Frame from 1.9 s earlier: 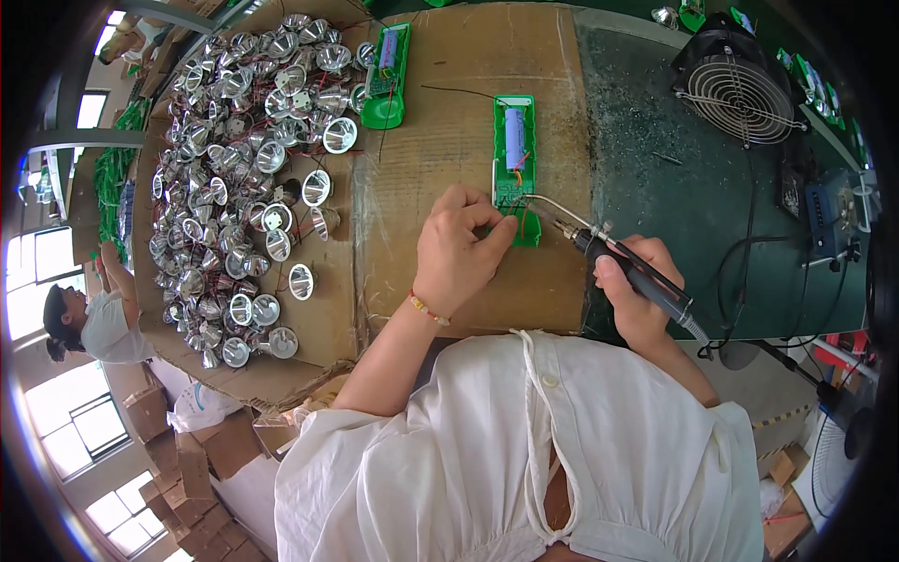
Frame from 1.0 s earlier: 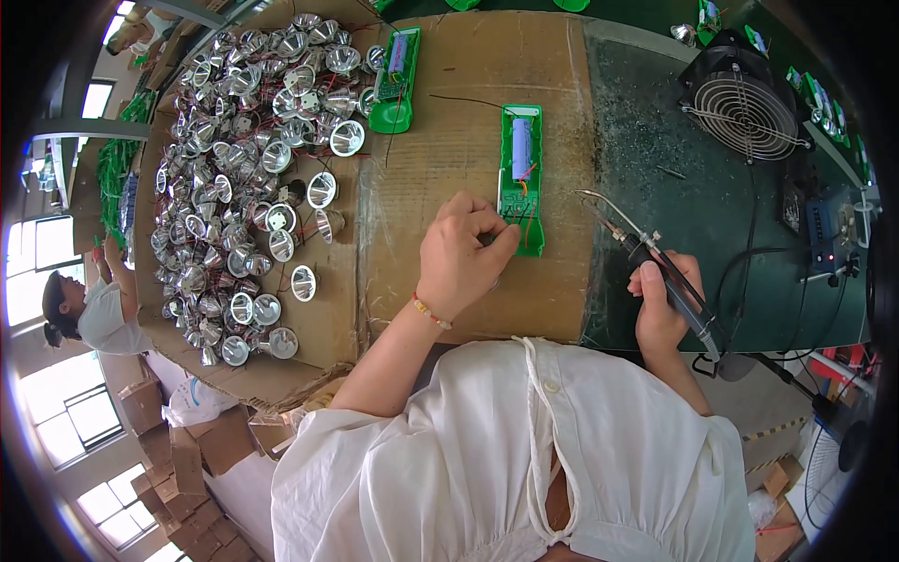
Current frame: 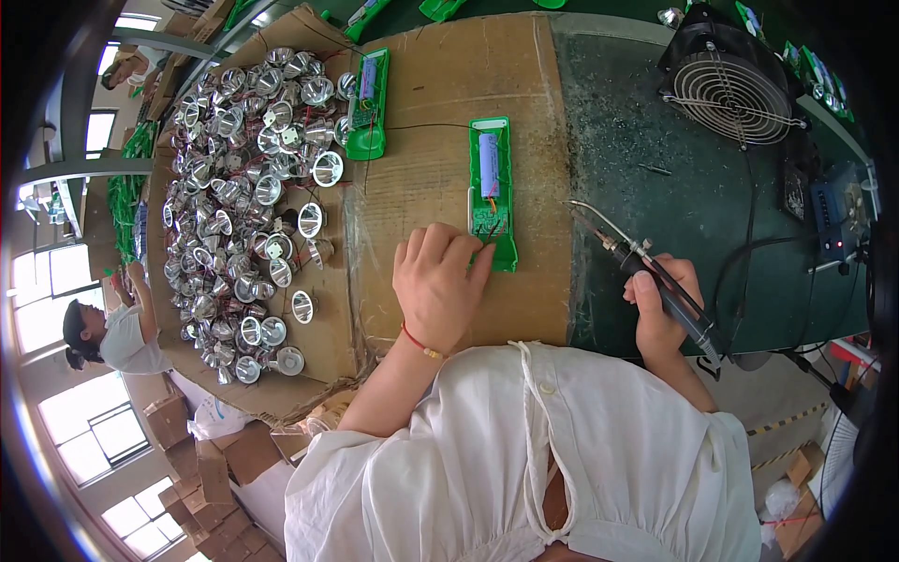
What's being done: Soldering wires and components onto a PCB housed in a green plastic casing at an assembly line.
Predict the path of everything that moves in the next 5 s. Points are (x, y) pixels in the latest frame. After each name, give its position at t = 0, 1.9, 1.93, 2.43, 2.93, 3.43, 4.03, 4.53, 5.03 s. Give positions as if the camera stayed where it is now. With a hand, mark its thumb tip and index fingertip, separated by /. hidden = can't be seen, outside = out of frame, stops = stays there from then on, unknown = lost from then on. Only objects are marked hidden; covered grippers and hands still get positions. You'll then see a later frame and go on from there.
soldering iron with solder feeder: (657, 285) (633, 289) (634, 288) (667, 281) (656, 281) (656, 283) (676, 256) (664, 282) (620, 302)
green casing with battery and PCB: (492, 192) (492, 192) (492, 192) (517, 124) outside outside outside outside hidden
green casing with battery and PCB: hidden hidden hidden outside outside outside (514, 196) stops
green casing with battery and PCB: hidden hidden hidden outside outside outside (439, 156) stops
silver LED reflector with wires: hidden (467, 295) (468, 294) (490, 219) (630, 8) stops
silver LED reflector with wires: hidden hidden hidden hidden hidden hidden (321, 173) (358, 191) (363, 194)
left hand: (483, 251)/(472, 246) (487, 245)/(474, 247) (486, 245)/(473, 247) (484, 178)/(482, 182) outside (498, 11)/(491, 13) (398, 224)/(351, 207) (276, 194)/(279, 187) (499, 241)/(494, 243)
right hand: (637, 270)/(648, 263) (611, 281)/(626, 272) (612, 281)/(627, 272) (644, 265)/(657, 260) (625, 265)/(641, 253) (625, 266)/(638, 257) (668, 247)/(672, 239) (648, 262)/(655, 256) (593, 287)/(608, 279)

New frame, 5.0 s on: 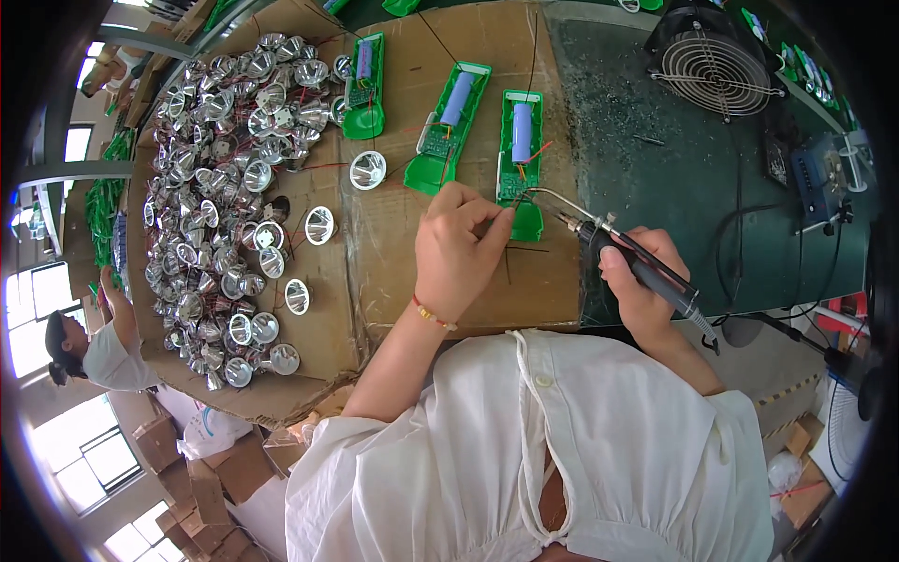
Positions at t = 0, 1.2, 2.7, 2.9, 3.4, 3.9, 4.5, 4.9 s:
soldering iron with solder feeder: (632, 263) (644, 267) (672, 243) (676, 243) (668, 236) (676, 250) (656, 269) (614, 297)
green casing with battery and PCB: (521, 164) (521, 164) (523, 160) (549, 63) outside stops
green casing with battery and PCB: (448, 126) (448, 126) (448, 126) (448, 126) (460, 101) (491, 223) stops
silver LED reflector with wires: hidden hidden hidden (519, 148) outside stops
silver LED reflector with wires: (368, 170) (368, 170) (368, 170) (368, 170) (368, 170) (368, 170) (368, 170) (366, 265)
left hand: (506, 212)/(500, 215) (520, 250)/(521, 232) (499, 207)/(488, 205) (523, 88)/(508, 90) (467, 136)/(461, 81) (328, 174)/(323, 154) (339, 129)/(334, 143) (460, 251)/(455, 239)
right hand: (605, 249)/(617, 242) (623, 250)/(634, 244) (656, 223)/(659, 220) (653, 219)/(660, 219) (648, 219)/(655, 216) (656, 230)/(658, 226) (638, 254)/(644, 249) (592, 293)/(604, 279)

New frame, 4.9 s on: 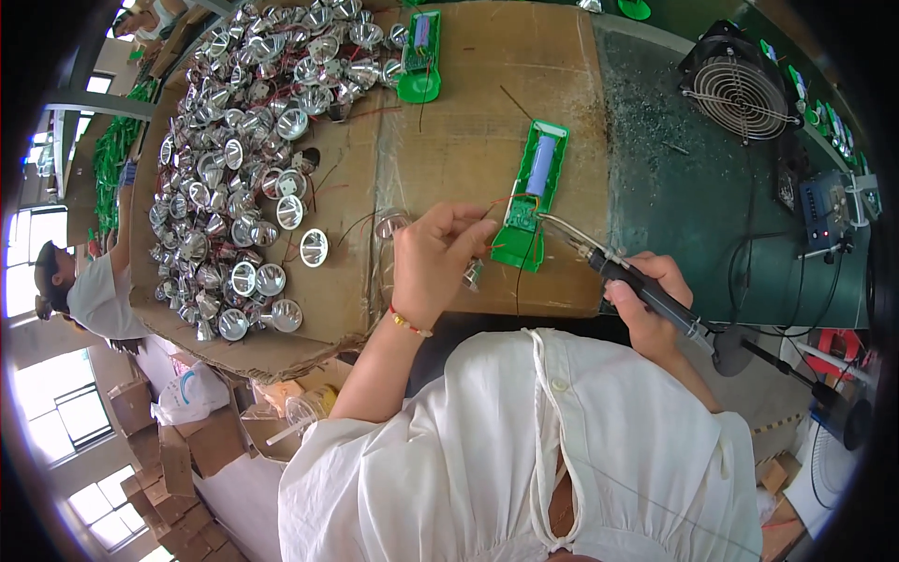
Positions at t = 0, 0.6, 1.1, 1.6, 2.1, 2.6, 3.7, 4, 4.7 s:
soldering iron with solder feeder: (635, 284) (621, 284) (635, 281) (643, 287) (627, 293) (640, 289) (687, 249) (675, 252) (695, 231)
green casing with battery and PCB: (531, 195) (531, 195) (531, 195) (531, 195) (531, 195) (531, 195) outside outside hidden
green casing with battery and PCB: hidden hidden hidden hidden hidden hidden outside outside (553, 139)
silver LED reflector with wires: (472, 274) hidden hidden hidden hidden hidden (500, 25) hidden hidden
left hand: (490, 224)/(485, 213) (510, 224)/(497, 231) (510, 224)/(497, 231) (506, 279)/(507, 260) (508, 240)/(501, 237) (509, 239)/(500, 238) outside outside (547, 191)/(546, 134)
right hand: (615, 277)/(627, 266) (593, 271)/(606, 265) (613, 268)/(623, 262) (620, 274)/(630, 268) (601, 277)/(613, 271) (617, 280)/(626, 272) (662, 231)/(671, 227) (654, 240)/(666, 232) (680, 211)/(682, 208)

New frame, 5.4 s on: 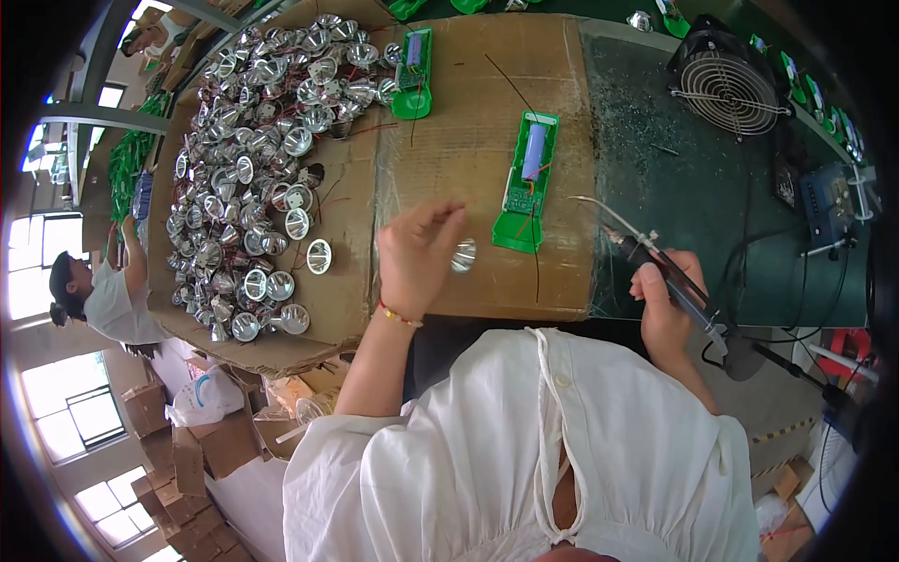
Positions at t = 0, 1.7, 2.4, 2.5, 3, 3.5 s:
soldering iron with solder feeder: (663, 277) (639, 280) (626, 264) (626, 263) (626, 264) (646, 267)
silver LED reflector with wires: (461, 256) (491, 266) stops
left hand: (460, 212)/(455, 206) (492, 227)/(492, 219) (507, 214)/(497, 220) stops
right hand: (645, 264)/(652, 257) (610, 262)/(622, 257) (597, 247)/(608, 246) (599, 247)/(609, 247) (600, 249)/(611, 248) (623, 248)/(632, 247)

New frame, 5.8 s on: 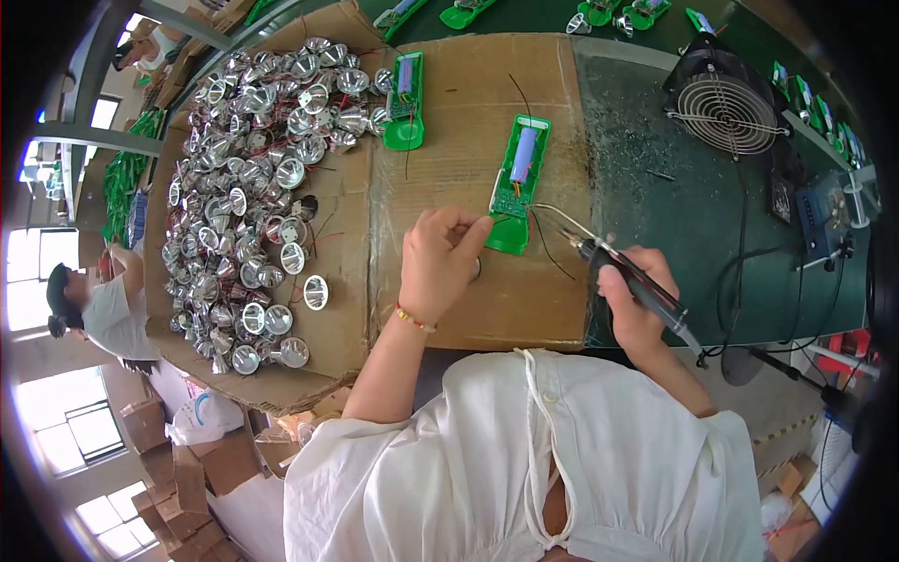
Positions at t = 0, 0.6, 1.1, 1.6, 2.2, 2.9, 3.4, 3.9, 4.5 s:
soldering iron with solder feeder: (631, 280) (615, 269) (609, 268) (617, 272) (618, 276) (636, 276) (673, 263) (664, 273) (673, 260)
green casing with battery and PCB: (517, 184) (517, 184) (517, 184) (517, 184) (517, 184) (517, 184) (530, 165) (610, 16) (610, 16)
green casing with battery and PCB: hidden hidden hidden hidden hidden hidden (522, 1) outside (536, 173)
silver LED reflector with wires: (473, 267) hidden hidden hidden hidden hidden (498, 248) (576, 25) (576, 25)
left hand: (484, 222)/(475, 229) (486, 213)/(477, 219) (488, 215)/(480, 221) (489, 216)/(480, 221) (493, 225)/(485, 229) (496, 225)/(488, 231) (501, 211)/(490, 214) (520, 17)/(498, 12) (367, 99)/(339, 89)
right hand: (602, 267)/(617, 259) (586, 253)/(597, 251) (580, 254)/(594, 253) (590, 257)/(602, 255) (592, 258)/(605, 259) (614, 258)/(625, 256) (655, 248)/(664, 246) (635, 253)/(646, 251) (654, 237)/(659, 238)

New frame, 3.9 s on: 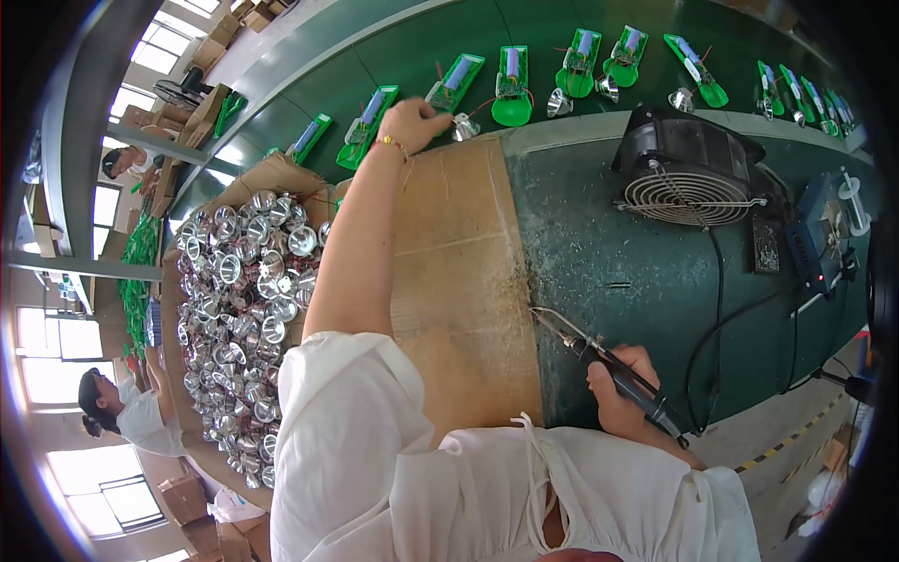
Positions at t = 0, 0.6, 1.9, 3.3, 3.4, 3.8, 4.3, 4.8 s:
soldering iron with solder feeder: (624, 379) (632, 366) (581, 394) (593, 401) (594, 401) (577, 385) (583, 378) (576, 383)
green casing with battery and PCB: (452, 86) (480, 307) stops
silver LED reflector with wires: hidden (290, 274) (462, 400) (459, 387) (458, 388) (470, 391) stops
left hand: (447, 113)/(425, 109) (315, 259)/(288, 252) (471, 348)/(462, 349) (441, 361)/(433, 364) (444, 361)/(436, 364) (465, 352)/(460, 356) stops
right hand: (590, 367)/(604, 359) (609, 348)/(618, 344) (553, 383)/(567, 376) (571, 389)/(581, 382) (571, 389)/(581, 382) (550, 376)/(563, 368) (556, 366)/(566, 364) (551, 368)/(562, 365)

